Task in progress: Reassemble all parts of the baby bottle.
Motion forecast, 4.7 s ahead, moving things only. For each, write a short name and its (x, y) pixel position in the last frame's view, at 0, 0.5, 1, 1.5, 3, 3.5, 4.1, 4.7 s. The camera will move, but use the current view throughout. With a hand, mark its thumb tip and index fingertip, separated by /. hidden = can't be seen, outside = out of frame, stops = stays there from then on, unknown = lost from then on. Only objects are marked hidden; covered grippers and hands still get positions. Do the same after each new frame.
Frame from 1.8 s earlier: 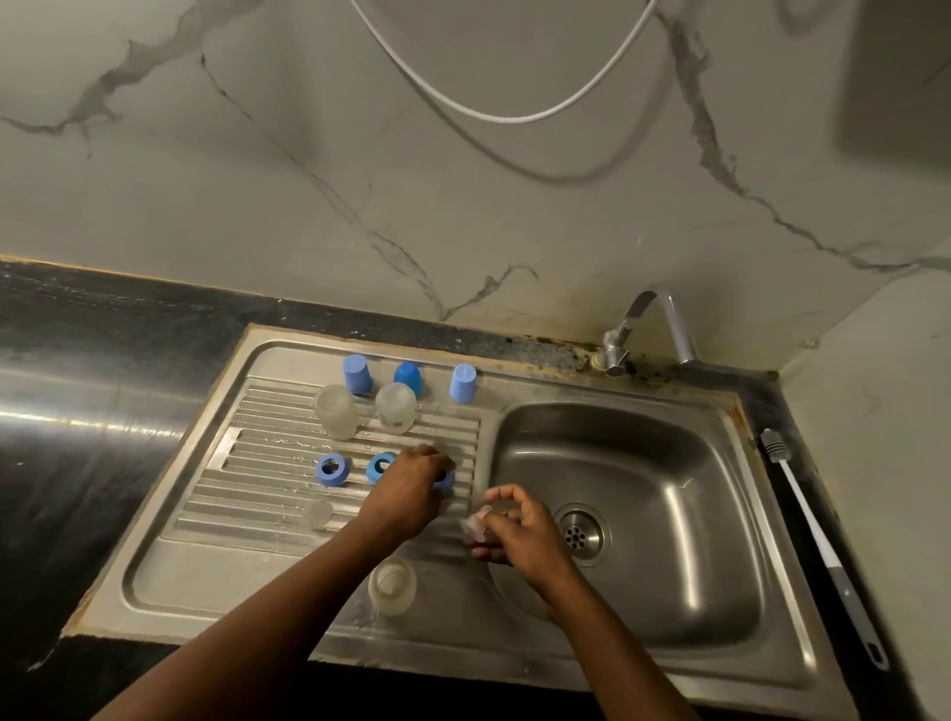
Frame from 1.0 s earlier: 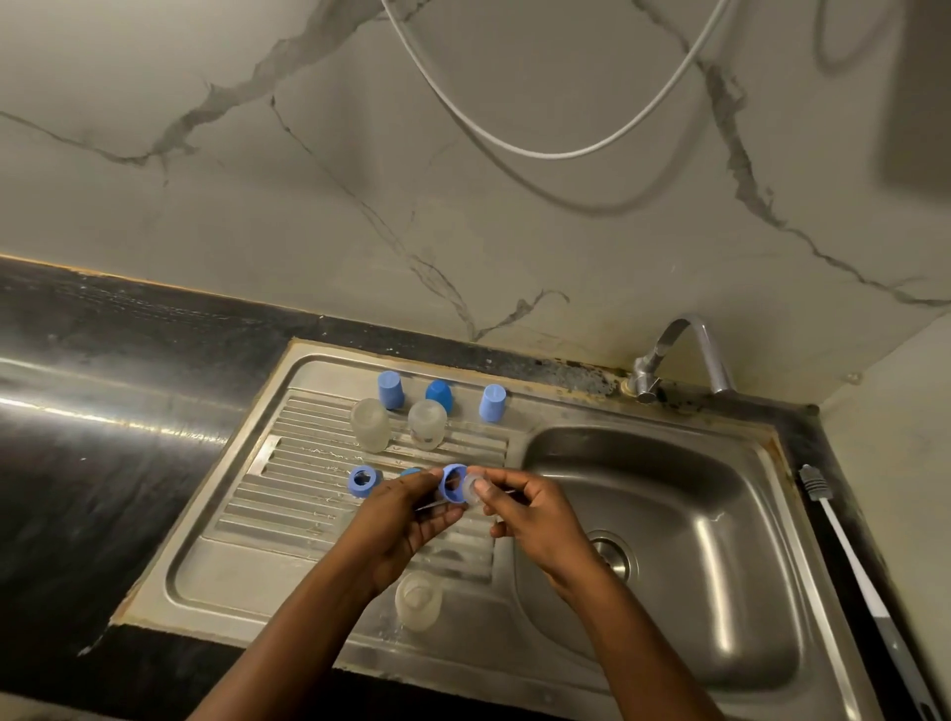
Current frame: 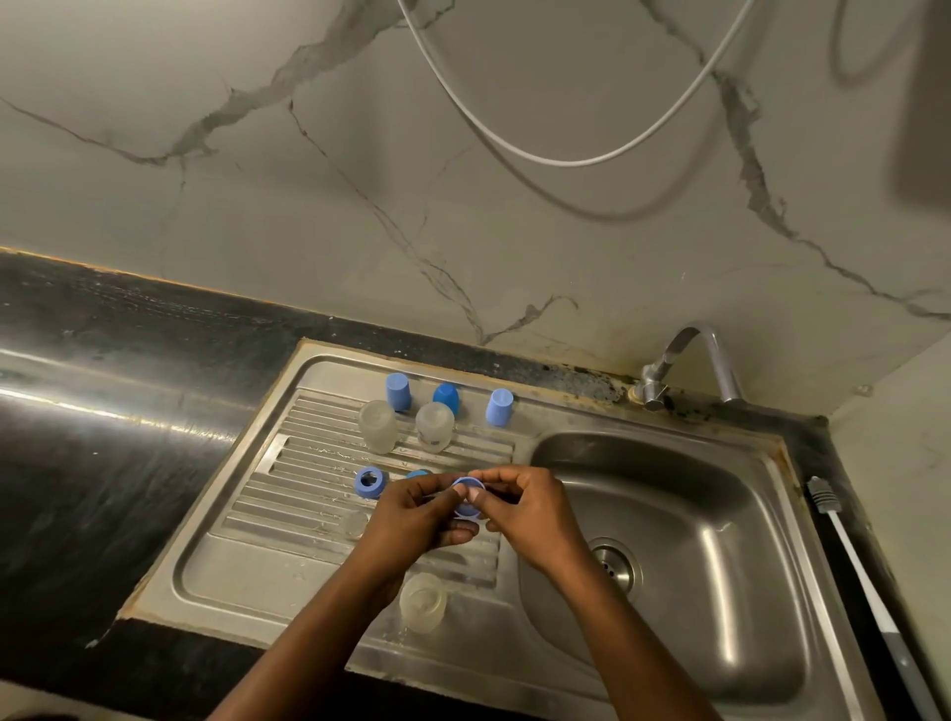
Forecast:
periwinkle blue screw ring: (468, 497) (467, 497) (460, 496) (459, 511) (481, 525) (484, 536) (487, 523) (486, 517)
clear silicone nipple: (468, 497) (467, 497) (460, 496) (460, 512) (507, 521) hidden hidden hidden
plain translucent baby bottle: (423, 602) (423, 602) (423, 602) (423, 602) (438, 532) (443, 538) (447, 526) (446, 518)
left hand: (460, 484)/(475, 482) (458, 485)/(475, 488) (447, 486)/(462, 493) (402, 507)/(424, 514) (456, 561)/(450, 491) (465, 564)/(461, 494) (469, 554)/(469, 483) (466, 542)/(464, 475)
right hand: (464, 487)/(462, 473) (466, 491)/(463, 478) (456, 507)/(453, 477) (456, 538)/(462, 493) (477, 554)/(474, 493) (478, 515)/(482, 543) (480, 487)/(497, 535) (477, 485)/(485, 527)

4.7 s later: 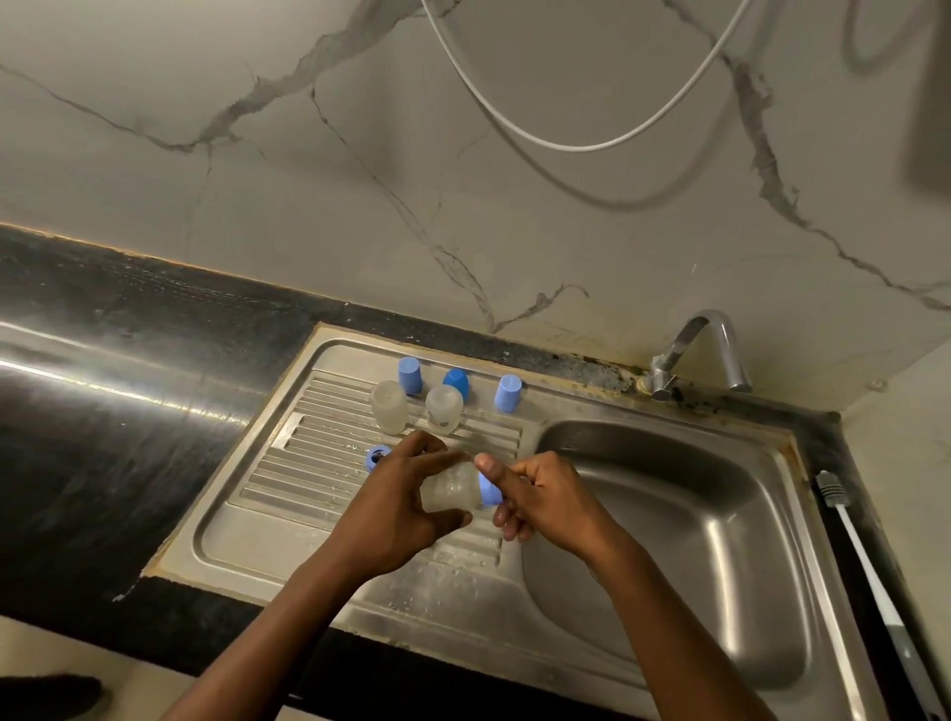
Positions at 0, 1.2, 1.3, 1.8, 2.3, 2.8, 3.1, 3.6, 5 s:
periwinkle blue screw ring: (490, 489) (497, 473) (498, 468) (497, 458) (466, 441) (467, 425) (464, 422) (492, 439) (512, 396)
clear silicone nipple: hidden (527, 468) (526, 466) (523, 454) (484, 429) (484, 412) (482, 411) hidden hidden
plain translucent baby bottle: (452, 489) (459, 481) (459, 477) (460, 471) (437, 457) (437, 442) (432, 440) (456, 455) (481, 423)
periwinkle blue bottle cap: (508, 392) (508, 392) (508, 392) (508, 392) (508, 392) (507, 387) (524, 382) (519, 421) (530, 378)
left hand: (470, 513)/(470, 449) (486, 502)/(474, 438) (487, 500)/(476, 436) (489, 491)/(475, 433) (466, 472)/(445, 438) (464, 454)/(446, 422) (462, 457)/(440, 418) (486, 475)/(466, 429) (482, 449)/(457, 406)
right hand: (482, 457)/(489, 500) (491, 457)/(501, 485) (490, 467)/(492, 464) (485, 455)/(488, 449) (514, 395)/(513, 375) (512, 391)/(508, 378) (532, 376)/(534, 353) (532, 422)/(523, 389) (498, 408)/(509, 392)

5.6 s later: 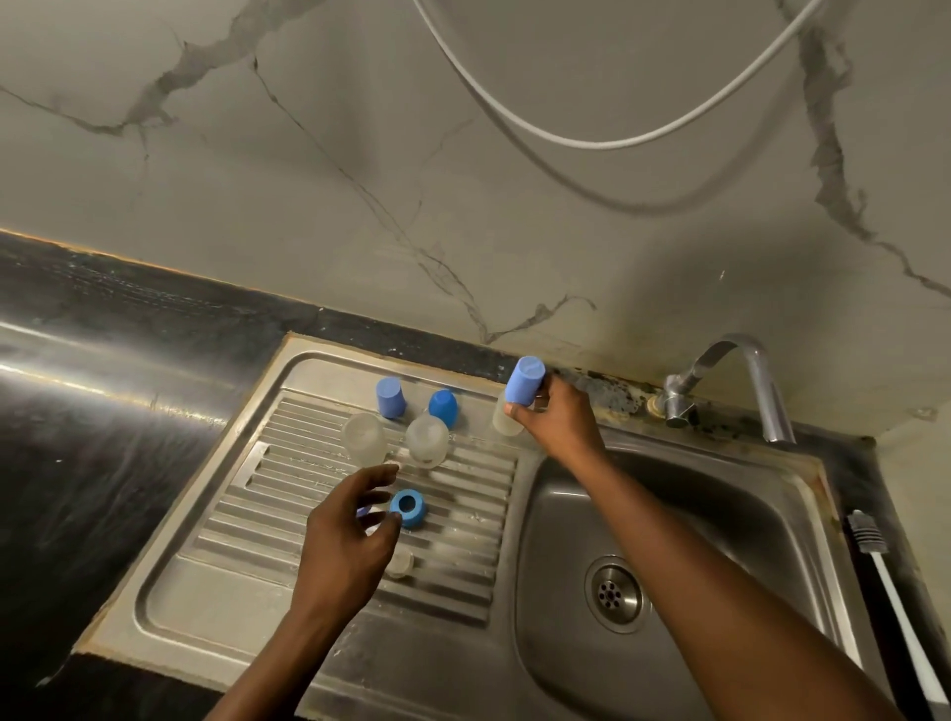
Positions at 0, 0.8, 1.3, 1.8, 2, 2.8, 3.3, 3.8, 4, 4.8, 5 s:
printed translucent baby bottle: (428, 440) (428, 440) (422, 438) (442, 470) (457, 503) (438, 595) stops
bright blue screw ring: (407, 507) (407, 507) (407, 507) (407, 507) (407, 507) (407, 507) (407, 507) (407, 507) (407, 507) (433, 499) (432, 503)
clear silicone nipple: (398, 565) (398, 565) (398, 565) (398, 565) (398, 565) (398, 565) (414, 538) (431, 511) (449, 498) (467, 498) (456, 506)
left hand: (398, 512)/(397, 470) (386, 527)/(381, 486) (369, 539)/(364, 497) (402, 523)/(395, 499) (407, 537)/(408, 513) (386, 572)/(379, 539) (400, 555)/(395, 535) (417, 501)/(422, 505) (407, 482)/(417, 497) (423, 488)/(435, 489) (418, 491)/(437, 495)
right hand: (506, 407)/(528, 397) (479, 452)/(501, 438) (408, 457)/(422, 400) (420, 477)/(447, 437) (441, 532)/(481, 500) (423, 632)/(430, 566) (490, 586)/(458, 517) (420, 527)/(427, 485) (440, 510)/(448, 478) (473, 501)/(470, 475) (461, 497)/(449, 478)

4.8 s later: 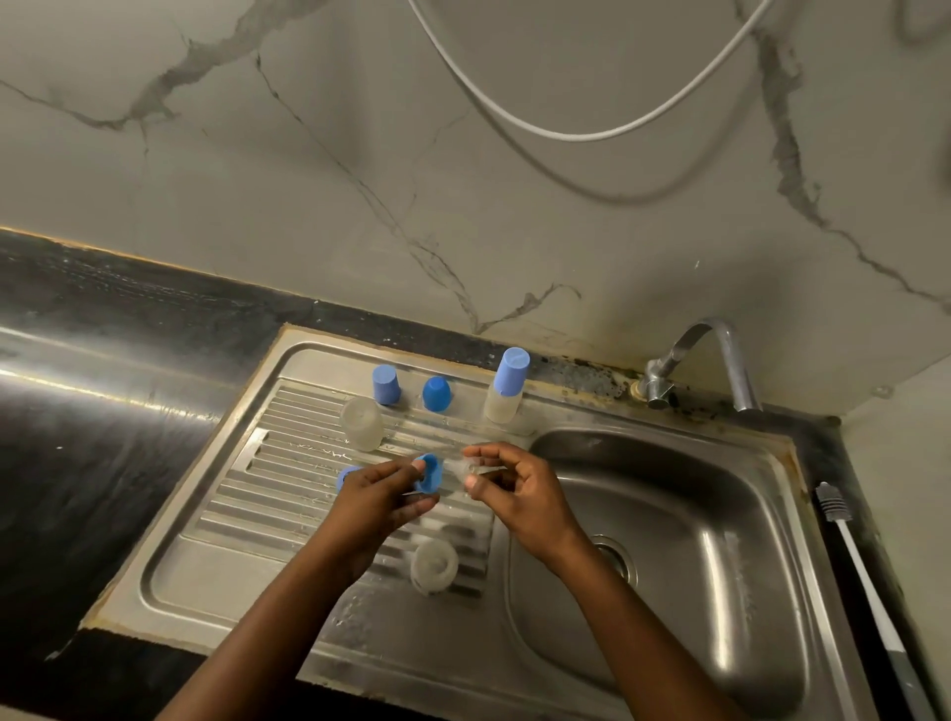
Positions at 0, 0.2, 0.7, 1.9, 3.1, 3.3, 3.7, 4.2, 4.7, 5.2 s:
bright blue screw ring: (429, 474) (430, 476) (438, 486) (432, 481) (434, 475) (437, 478) (432, 490) (433, 493) (439, 497) (468, 514)
clear silicone nipple: (462, 471) (453, 478) (438, 484) (434, 480) (434, 475) (437, 478) (435, 489) (433, 489) (441, 495) (467, 513)
left hand: (421, 464)/(431, 466) (417, 465)/(434, 470) (421, 469)/(444, 468) (422, 471)/(439, 461) (421, 469)/(440, 458) (422, 467)/(439, 461) (431, 473)/(438, 471) (444, 489)/(438, 474) (429, 481)/(440, 480) (390, 573)/(409, 522)
right hand: (468, 473)/(465, 449) (457, 468)/(446, 451) (444, 473)/(444, 465) (442, 465)/(435, 458) (443, 478)/(437, 450) (434, 508)/(437, 453) (428, 516)/(434, 459) (433, 520)/(436, 460) (436, 524)/(441, 462) (463, 539)/(477, 501)

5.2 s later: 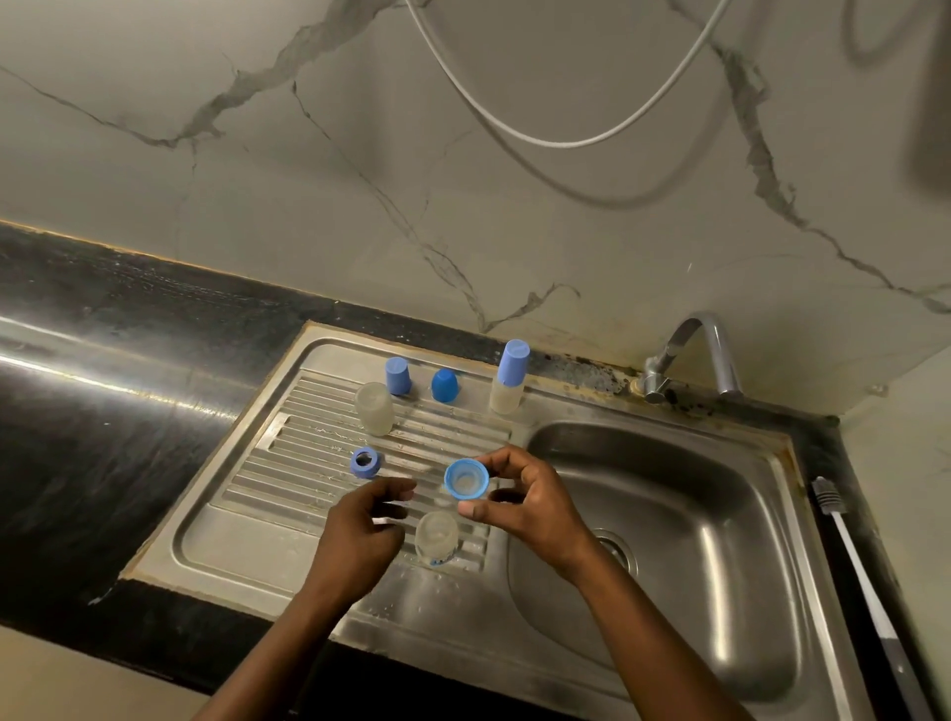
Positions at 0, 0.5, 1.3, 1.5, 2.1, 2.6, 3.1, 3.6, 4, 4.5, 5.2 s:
printed translucent baby bottle: (437, 538) (433, 527) (433, 490) (435, 490) (435, 493) (430, 487) (433, 487) (420, 485) (423, 484) (415, 476) (418, 475)
bright blue screw ring: (467, 479) (483, 503) (474, 489) (474, 488) (474, 493) (472, 477) (475, 486) (460, 474) (463, 478) (455, 464) (460, 467)
clear silicone nipple: (467, 480) (483, 503) (493, 489) (495, 491) (495, 485) (496, 480) (490, 477) (484, 474) stops
left hand: (396, 536)/(414, 491) (451, 553)/(436, 507) (439, 519)/(447, 453) (445, 516)/(452, 453) (450, 515)/(453, 453) (447, 511)/(447, 447) (452, 508)/(450, 445) (439, 508)/(439, 445) (441, 508)/(441, 444) (437, 504)/(434, 443) (439, 501)/(435, 439)
right hand: (462, 500)/(476, 468) (472, 526)/(494, 489) (458, 513)/(472, 467) (461, 511)/(472, 467) (465, 460)/(474, 498) (462, 499)/(464, 455) (461, 463)/(468, 479) (451, 493)/(457, 458) (458, 468)/(458, 468) (449, 483)/(448, 445) (452, 487)/(452, 439)

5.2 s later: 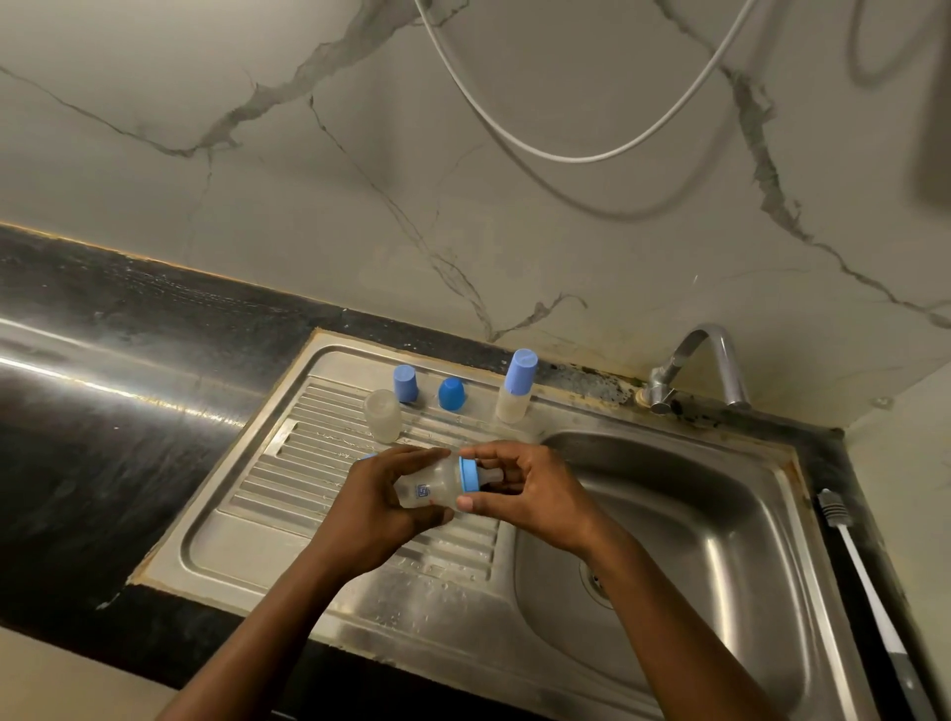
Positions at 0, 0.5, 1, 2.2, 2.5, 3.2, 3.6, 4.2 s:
printed translucent baby bottle: (428, 483) (436, 491) (434, 487) (425, 488) (410, 476) (388, 448) stops
bright blue screw ring: (470, 476) (476, 489) (473, 481) (463, 479) (450, 462) (410, 425) stops
clear silicone nipple: (492, 476) hidden hidden hidden (472, 458) (422, 411) stops
left hand: (448, 509)/(445, 447) (459, 513)/(456, 448) (458, 508)/(454, 445) (451, 513)/(448, 450) (445, 499)/(434, 443) (414, 448)/(400, 430) stops
right hand: (462, 496)/(462, 447) (468, 463)/(475, 494) (467, 463)/(469, 481) (451, 475)/(459, 482) (442, 488)/(445, 449) (445, 402)/(446, 369) (447, 400)/(437, 369) (457, 376)/(459, 357)

